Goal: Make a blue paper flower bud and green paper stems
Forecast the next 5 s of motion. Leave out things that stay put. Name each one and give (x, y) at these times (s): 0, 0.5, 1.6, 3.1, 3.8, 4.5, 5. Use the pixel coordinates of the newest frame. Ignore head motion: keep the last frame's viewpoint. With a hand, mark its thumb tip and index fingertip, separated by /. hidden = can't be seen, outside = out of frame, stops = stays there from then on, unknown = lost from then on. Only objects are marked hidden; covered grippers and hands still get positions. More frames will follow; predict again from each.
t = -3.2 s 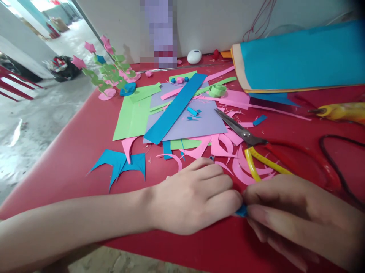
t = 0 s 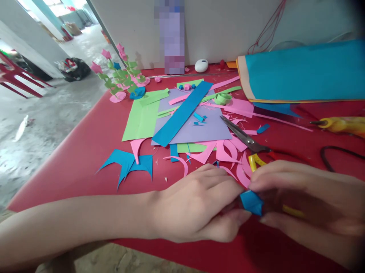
small folded blue paper bud: (252, 202) (249, 198) (246, 198) (249, 201) (243, 200) (243, 201) (244, 203)
left hand: (250, 212)/(238, 215) (246, 205)/(232, 208) (245, 199)/(239, 222) (245, 207)/(244, 238) (248, 212)/(230, 224) (247, 213)/(232, 226) (249, 217)/(232, 226)
right hand: (259, 216)/(252, 193) (265, 216)/(253, 200) (273, 211)/(258, 197) (269, 212)/(253, 197) (265, 209)/(254, 193) (264, 210)/(255, 195) (261, 210)/(253, 195)

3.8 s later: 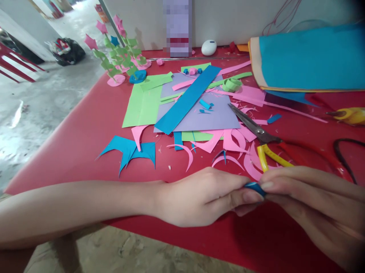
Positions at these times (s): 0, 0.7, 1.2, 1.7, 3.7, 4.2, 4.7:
small folded blue paper bud: (255, 189) (256, 190) (256, 192) (267, 196) (252, 203) (252, 203) (249, 202)
left hand: (262, 201)/(242, 213) (261, 202)/(244, 215) (263, 205)/(245, 214) (272, 207)/(263, 216) (239, 195)/(228, 199) (245, 202)/(233, 197) (240, 200)/(230, 196)

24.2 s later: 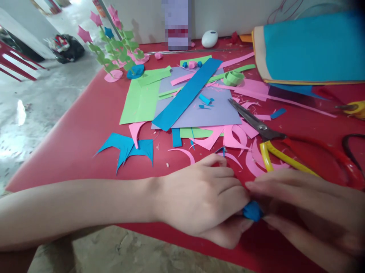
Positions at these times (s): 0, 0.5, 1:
small folded blue paper bud: (253, 211) (259, 201) (259, 203)
left hand: (250, 219)/(230, 214) (258, 208)/(233, 202) (250, 203)/(232, 204)

